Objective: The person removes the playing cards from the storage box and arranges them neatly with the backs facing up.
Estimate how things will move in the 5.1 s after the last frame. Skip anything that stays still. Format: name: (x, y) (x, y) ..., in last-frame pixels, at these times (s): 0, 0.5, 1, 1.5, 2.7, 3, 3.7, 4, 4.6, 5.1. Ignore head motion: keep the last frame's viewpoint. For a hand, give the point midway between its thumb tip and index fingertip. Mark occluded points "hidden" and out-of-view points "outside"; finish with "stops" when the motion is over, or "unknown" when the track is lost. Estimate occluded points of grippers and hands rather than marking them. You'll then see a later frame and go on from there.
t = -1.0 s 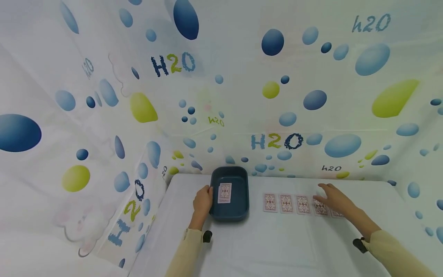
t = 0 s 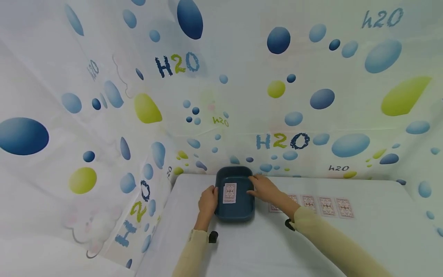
red-backed playing card: (230, 193) (230, 193) (229, 193) (229, 192) (261, 194) (295, 201) (349, 206) (364, 209) stops
right hand: (243, 185) (228, 187) (226, 190) (225, 189) (256, 186) (290, 192) (343, 197) (357, 199) (357, 199) (345, 194)

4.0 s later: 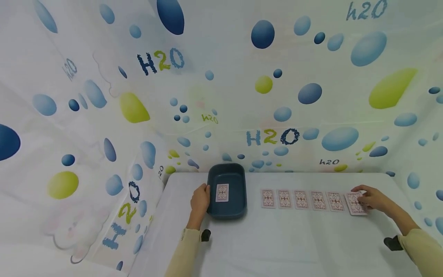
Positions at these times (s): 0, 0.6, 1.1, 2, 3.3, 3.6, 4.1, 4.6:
right hand: (349, 194) (349, 194) (337, 189) (268, 179) (213, 190) (213, 190) (213, 189) (217, 184)

